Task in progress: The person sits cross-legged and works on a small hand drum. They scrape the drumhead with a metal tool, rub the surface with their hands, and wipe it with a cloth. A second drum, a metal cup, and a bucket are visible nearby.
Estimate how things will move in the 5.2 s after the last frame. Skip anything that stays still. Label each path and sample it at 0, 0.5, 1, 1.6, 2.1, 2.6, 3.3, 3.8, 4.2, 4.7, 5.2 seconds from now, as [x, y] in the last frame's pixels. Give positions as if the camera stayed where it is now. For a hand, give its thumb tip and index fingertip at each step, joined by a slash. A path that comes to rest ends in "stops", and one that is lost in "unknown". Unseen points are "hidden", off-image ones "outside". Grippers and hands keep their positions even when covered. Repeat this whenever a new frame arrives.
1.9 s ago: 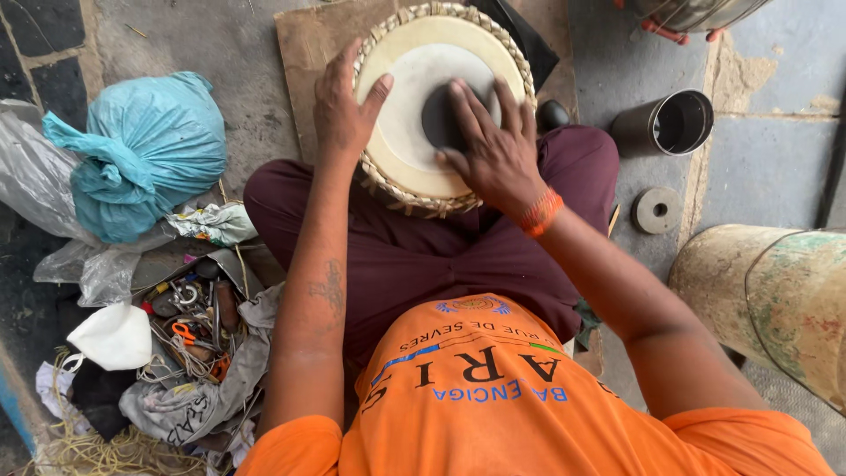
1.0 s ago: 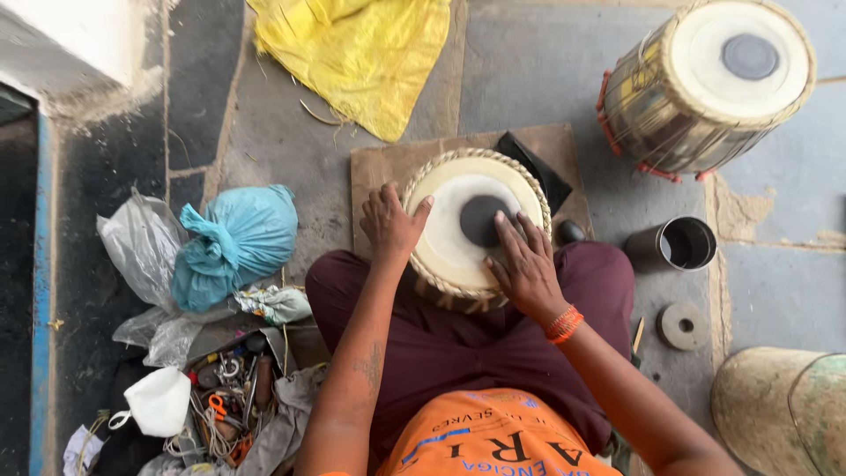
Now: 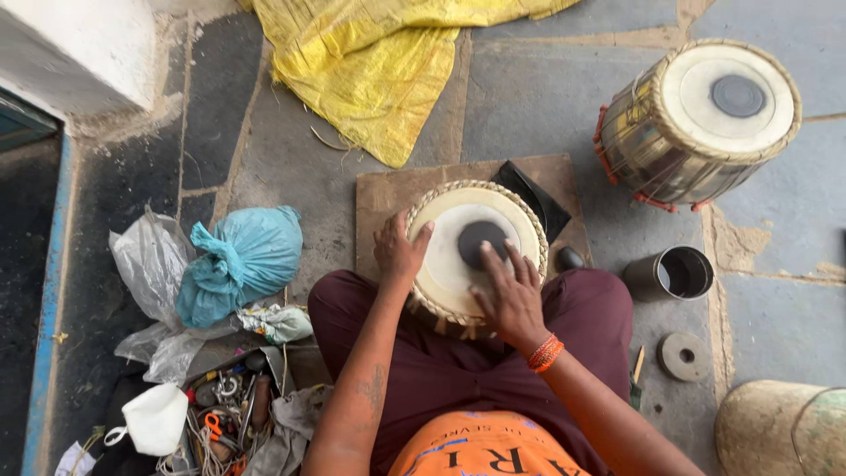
small hand drum with braided rim: [473, 257] [476, 268] [480, 267] [484, 281] [477, 261] [478, 263] [479, 261] [483, 256] [484, 252] [473, 256] [473, 243]
left hand: [432, 228]/[406, 211] [440, 226]/[421, 206] [434, 236]/[407, 238] [441, 238]/[426, 220] [438, 230]/[414, 222] [445, 233]/[430, 213] [450, 234]/[434, 205] [446, 233]/[428, 210] [447, 232]/[423, 213] [438, 242]/[403, 215] [435, 223]/[412, 202]
right hand: [479, 285]/[493, 241] [467, 290]/[479, 240] [486, 296]/[491, 255] [469, 310]/[481, 248] [484, 303]/[492, 262] [457, 292]/[468, 244] [482, 307]/[490, 258] [468, 299]/[481, 251] [455, 285]/[470, 236] [488, 306]/[493, 263] [454, 306]/[470, 254]

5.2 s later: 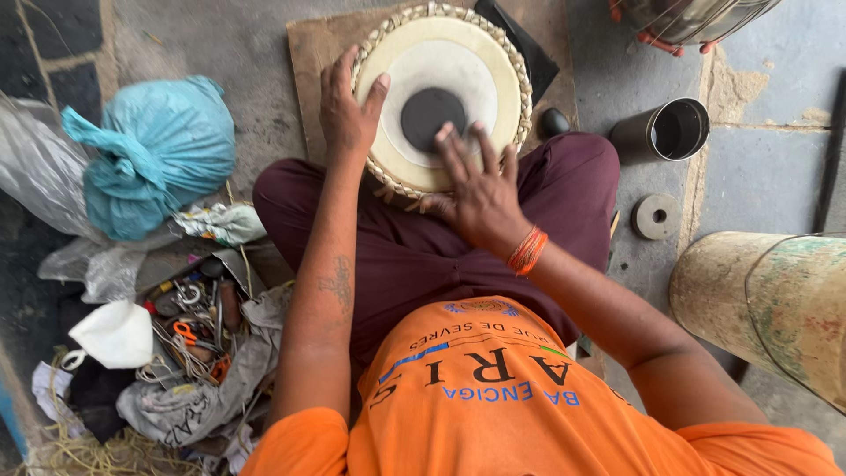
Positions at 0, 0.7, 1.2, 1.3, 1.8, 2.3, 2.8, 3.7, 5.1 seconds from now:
small hand drum with braided rim: [438, 103] [440, 101] [440, 106] [438, 100] [441, 107] [441, 119] [441, 112] stops
left hand: [386, 75]/[350, 43] [383, 88]/[343, 66] [380, 86]/[327, 48] [390, 65]/[349, 13] [384, 112]/[344, 114] [385, 70]/[359, 41] [388, 92]/[360, 62] [387, 79]/[361, 53] [387, 83]/[360, 69]
right hand: [418, 190]/[435, 120] [413, 167]/[434, 99] [429, 179]/[448, 117] [422, 194]/[435, 130] [431, 177]/[451, 114] [428, 167]/[459, 103] [844, 148]/outside [442, 192]/[464, 123] [436, 194]/[448, 132]

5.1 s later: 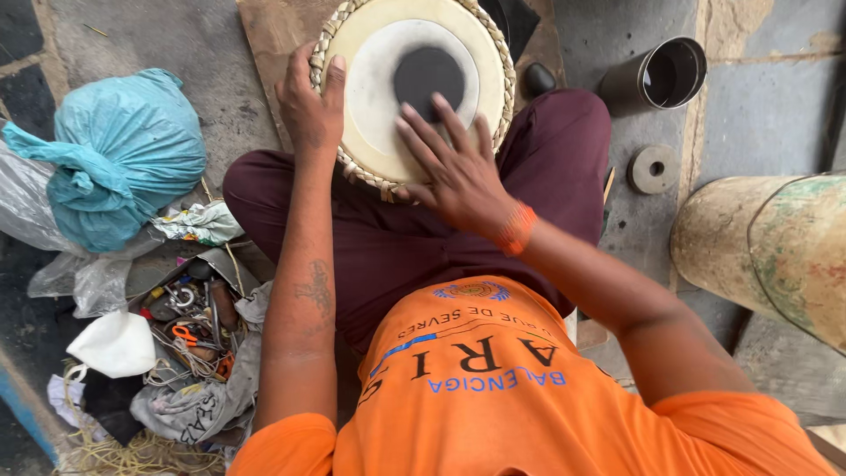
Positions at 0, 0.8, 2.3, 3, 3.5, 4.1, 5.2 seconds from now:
small hand drum with braided rim: [412, 93] [413, 76] [425, 72] [402, 65] [425, 68] [426, 72] [431, 70]
left hand: [346, 65]/[317, 51] [342, 58]/[314, 49] [334, 41]/[304, 23] [307, 36]/[292, 21] [337, 31]/[308, 14] [348, 28]/[325, 13] [342, 10]/[326, 3]
right hand: [409, 185]/[413, 116] [427, 144]/[397, 97] [408, 143]/[408, 79] [391, 153]/[392, 82] [446, 133]/[464, 74] [402, 122]/[399, 55] [518, 117]/[503, 61]

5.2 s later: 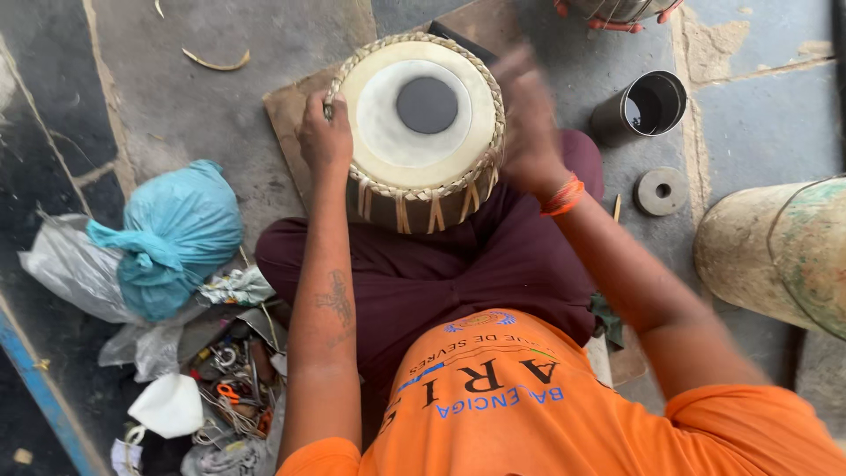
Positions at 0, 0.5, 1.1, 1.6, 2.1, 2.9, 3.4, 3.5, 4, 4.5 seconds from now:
small hand drum with braided rim: [415, 130] [423, 147] [414, 142] [390, 156] [386, 156] [393, 161] stops
left hand: [332, 97]/[319, 93] [320, 136]/[333, 121] [317, 139]/[329, 131] [315, 158]/[315, 148] [313, 155]/[310, 145] [316, 158]/[316, 148] stops
right hand: [490, 158]/[469, 113] [385, 165]/[373, 116] [380, 268]/[347, 237] [609, 96]/[606, 94] [610, 102]/[610, 87] [630, 85]/[635, 87] [643, 85]/[635, 74] [651, 81]/[641, 70] [664, 92]/[665, 89] [657, 112]/[675, 97]

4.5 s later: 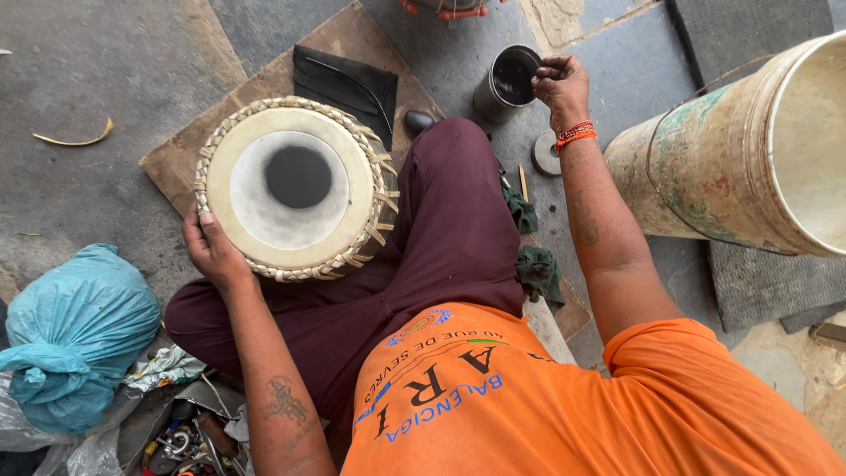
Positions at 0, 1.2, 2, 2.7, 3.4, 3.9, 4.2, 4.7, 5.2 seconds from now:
small hand drum with braided rim: [292, 189] [283, 145] [308, 193] stops
dark green cloth: [535, 262] [533, 252] [503, 211] [484, 219] [524, 269] [458, 298] [461, 296] [435, 291] [434, 301]
left hand: [204, 215]/[200, 200] [204, 159]/[190, 150] [506, 251]/[495, 226] [462, 241]/[456, 249] [557, 294]/[539, 238] [422, 254]/[427, 241] [436, 294]/[446, 247] [441, 306]/[408, 243] [406, 269]/[396, 258]
right hand: [536, 80]/[547, 62] [509, 178]/[509, 174] [572, 181]/[564, 157] [573, 181]/[584, 165] [500, 229]/[492, 219] [461, 280]/[448, 259] [481, 271]/[471, 241] [458, 271]/[443, 234] [449, 288]/[431, 267]

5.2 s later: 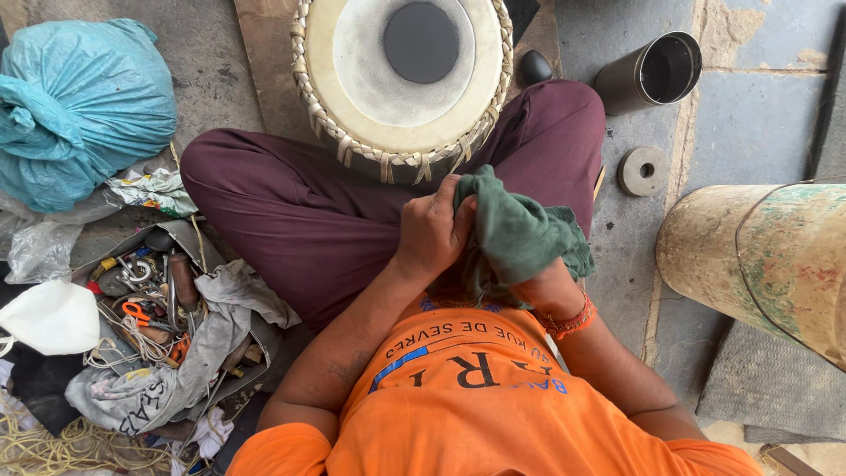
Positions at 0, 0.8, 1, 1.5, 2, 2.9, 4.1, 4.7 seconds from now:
dark green cloth: [520, 235] [495, 210] [462, 219] [470, 207] [663, 213] [608, 247] stops
smooth black polishing stone: [535, 66] [535, 66] [535, 66] [535, 66] [535, 66] [535, 66] [525, 85] [556, 96]
left hand: [478, 195]/[466, 181] [466, 176]/[451, 147] [421, 151]/[415, 148] [490, 221]/[487, 181] [500, 218]/[503, 191] [552, 281]/[565, 230] [374, 233]/[380, 224] [382, 237]/[386, 223]
right hand: [502, 240]/[496, 209] [488, 230]/[464, 200] [426, 285]/[414, 247] [492, 205]/[485, 180] [749, 205]/[753, 219] [565, 234]/[578, 223] [493, 58]/[502, 44] [562, 79]/[569, 82]

